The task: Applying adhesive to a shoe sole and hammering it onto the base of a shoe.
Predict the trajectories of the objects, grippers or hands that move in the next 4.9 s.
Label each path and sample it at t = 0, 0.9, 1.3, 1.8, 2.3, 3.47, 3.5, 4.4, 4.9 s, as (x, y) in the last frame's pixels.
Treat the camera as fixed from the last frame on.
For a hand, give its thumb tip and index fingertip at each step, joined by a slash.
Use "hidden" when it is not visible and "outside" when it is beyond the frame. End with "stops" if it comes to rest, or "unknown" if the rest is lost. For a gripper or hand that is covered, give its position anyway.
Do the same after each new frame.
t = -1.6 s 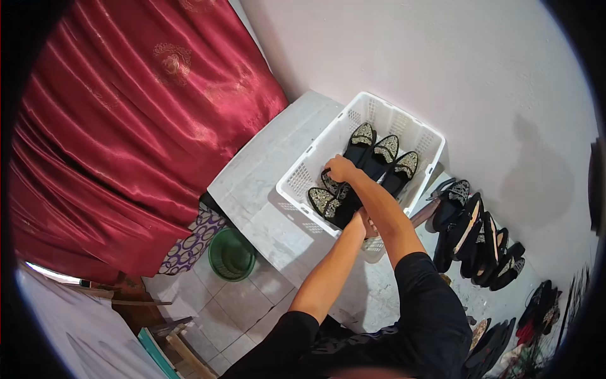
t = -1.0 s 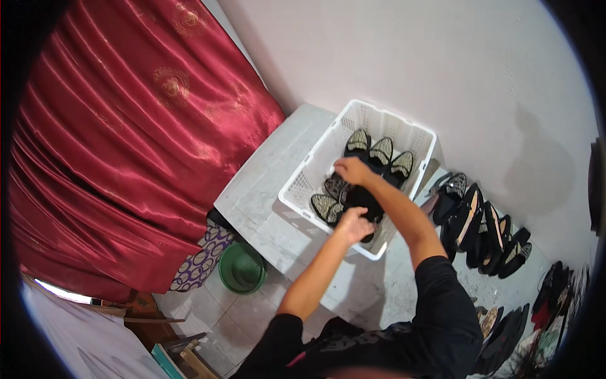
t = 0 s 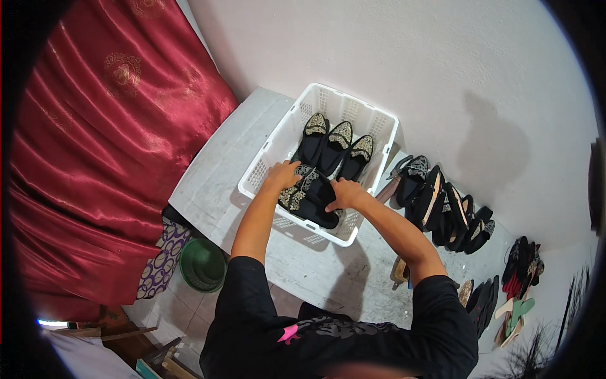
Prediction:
black embroidered shoe with unsoled tan base: (432, 199) (432, 199) (432, 199) (432, 199) (421, 188) (491, 232) (490, 234) (455, 280) (473, 279)
left hand: (301, 177)/(301, 161) (295, 184)/(294, 164) (293, 169)/(297, 157) (406, 175)/(407, 164) (411, 208)/(403, 194) (489, 251)/(493, 246) (488, 251)/(493, 245) (464, 264)/(471, 255) (482, 260)/(483, 255)
right hand: (332, 208)/(336, 185) (333, 198)/(326, 187) (327, 204)/(328, 195) (445, 231)/(443, 227) (417, 206)/(423, 201) (484, 245)/(480, 236) (484, 249)/(480, 238) (458, 296)/(450, 281) (479, 301)/(462, 290)

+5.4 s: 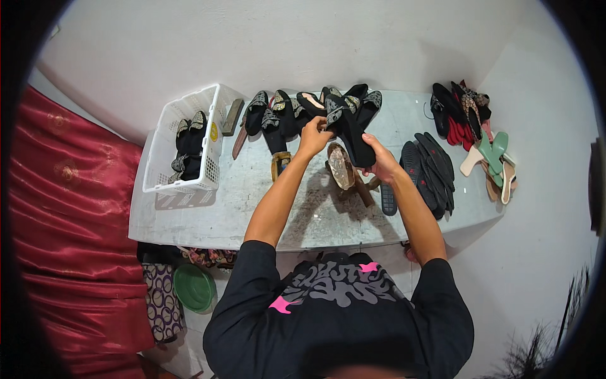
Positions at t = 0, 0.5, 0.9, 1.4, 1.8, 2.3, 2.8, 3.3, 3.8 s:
black embroidered shoe with unsoled tan base: (348, 131) (336, 142) (338, 151) (343, 162) (344, 177) (345, 182) (344, 182) (339, 180) (339, 180)
left hand: (333, 133)/(327, 121) (331, 145)/(327, 135) (333, 160)/(333, 150) (334, 150)/(333, 145) (337, 164)/(337, 157) (341, 172)/(337, 162) (344, 174)/(341, 165) (339, 172)/(337, 164) (316, 155)/(332, 159)
right hand: (365, 135)/(356, 139) (343, 148)/(351, 140) (345, 171)/(358, 150) (347, 197)/(360, 175) (352, 173)/(358, 163) (351, 179)/(349, 173) (341, 188)/(338, 179) (338, 182)/(339, 170) (347, 168)/(344, 163)

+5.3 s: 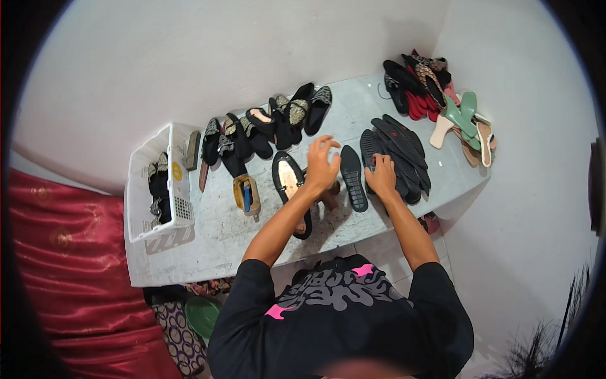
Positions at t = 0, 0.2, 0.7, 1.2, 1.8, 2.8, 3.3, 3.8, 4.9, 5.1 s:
black rubber sole: (374, 156) (368, 156) (370, 155) (360, 162) (318, 129) (181, 209) (178, 230) (186, 233) (202, 212) (202, 213)
blue-handled glue brush: (247, 197) (247, 197) (247, 197) (247, 197) (247, 197) (247, 197) (250, 193) (252, 181) (261, 179) (262, 181)
left hand: (336, 157)/(336, 147) (364, 167)/(361, 160) (365, 164)/(356, 160) (360, 142)/(369, 151) (319, 125)/(334, 121) (184, 195)/(189, 184) (182, 216)/(187, 205) (189, 219)/(197, 210) (199, 196)/(222, 190) (194, 196)/(219, 186)
right hand: (367, 170)/(375, 156) (369, 172)/(379, 158) (369, 169)/(380, 158) (365, 152)/(370, 140) (323, 155)/(336, 136) (258, 207)/(249, 195) (256, 204)/(250, 199) (249, 185)/(246, 180) (255, 188)/(254, 187) (256, 189)/(256, 188)

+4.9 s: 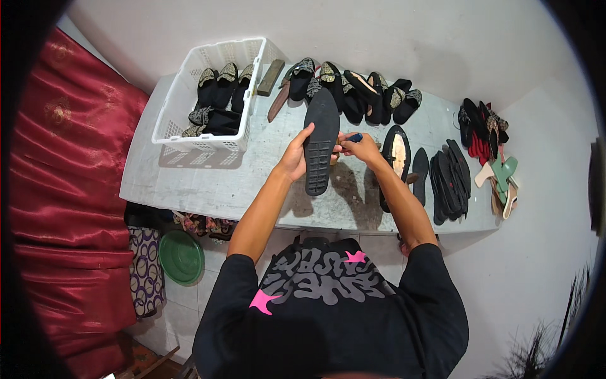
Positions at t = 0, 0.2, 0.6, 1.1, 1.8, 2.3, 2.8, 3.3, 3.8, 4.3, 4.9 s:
black rubber sole: (320, 141) (321, 142) (323, 146) (324, 148) (326, 146) (327, 149) (332, 156) (342, 160) (349, 157) (367, 157) (409, 147)
blue-handled glue brush: (352, 139) (352, 141) (349, 145) (350, 146) (352, 149) (353, 149) (393, 117) (384, 139) (386, 139) (407, 141) (461, 120)
left hand: (311, 123)/(335, 130) (304, 120)/(337, 125) (303, 123)/(338, 129) (303, 119)/(342, 131) (303, 120)/(341, 127) (306, 124)/(343, 131) (309, 128)/(347, 133) (321, 129)/(362, 141) (331, 126)/(369, 138) (351, 125)/(386, 141) (396, 110)/(426, 136)
right hand: (344, 144)/(341, 143) (345, 146)/(342, 145) (345, 147)/(343, 143) (343, 149)/(342, 145) (348, 150)/(345, 146) (349, 150)/(348, 146) (406, 117)/(403, 111) (396, 135)/(392, 132) (401, 135)/(396, 132) (419, 137)/(413, 134) (469, 123)/(464, 119)

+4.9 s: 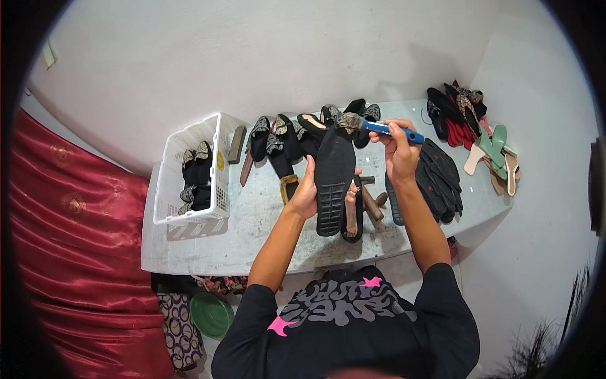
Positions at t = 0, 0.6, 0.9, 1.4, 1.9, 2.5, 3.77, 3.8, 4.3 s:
black rubber sole: (333, 180) (351, 170) (357, 165) (360, 163) (361, 159) (362, 166) (360, 164) (362, 165) (365, 169)
blue-handled glue brush: (381, 128) (387, 137) (391, 130) (393, 127) (398, 117) (385, 148) (389, 152) (391, 145) (401, 136)
left hand: (305, 153)/(352, 161) (333, 142)/(369, 146) (336, 138)/(373, 143) (335, 137)/(376, 141) (334, 133)/(374, 136) (337, 137)/(376, 141) (334, 133)/(375, 140) (334, 133)/(376, 140) (335, 137)/(381, 143)
right hand: (391, 126)/(385, 124) (398, 128)/(392, 127) (405, 123)/(399, 122) (403, 119)/(396, 119) (406, 116)/(400, 115) (395, 134)/(390, 136) (396, 143)/(390, 146) (398, 139)/(392, 141) (412, 127)/(405, 128)

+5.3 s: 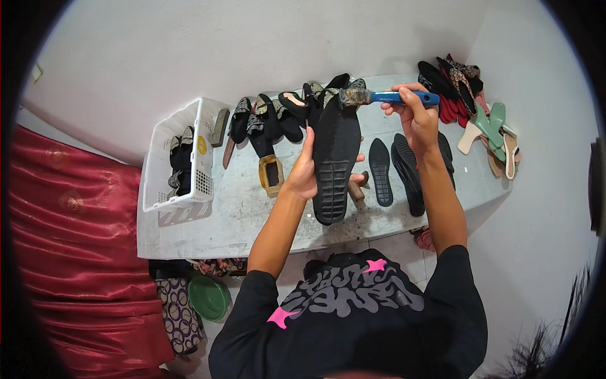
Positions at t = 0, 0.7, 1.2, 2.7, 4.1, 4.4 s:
black rubber sole: (335, 158) (334, 161) (344, 159) (348, 159) (360, 157) (357, 159)
blue-handled glue brush: (388, 97) (381, 123) (398, 103) (405, 109) (411, 136) (412, 134)
left hand: (302, 126)/(351, 128) (303, 129)/(351, 132) (316, 124)/(362, 130) (322, 126)/(364, 133) (337, 125)/(374, 137) (336, 128)/(370, 139)
right hand: (399, 95)/(392, 94) (392, 112)/(386, 114) (410, 100)/(402, 103) (416, 102)/(409, 104) (419, 126)/(413, 128) (422, 123)/(416, 126)

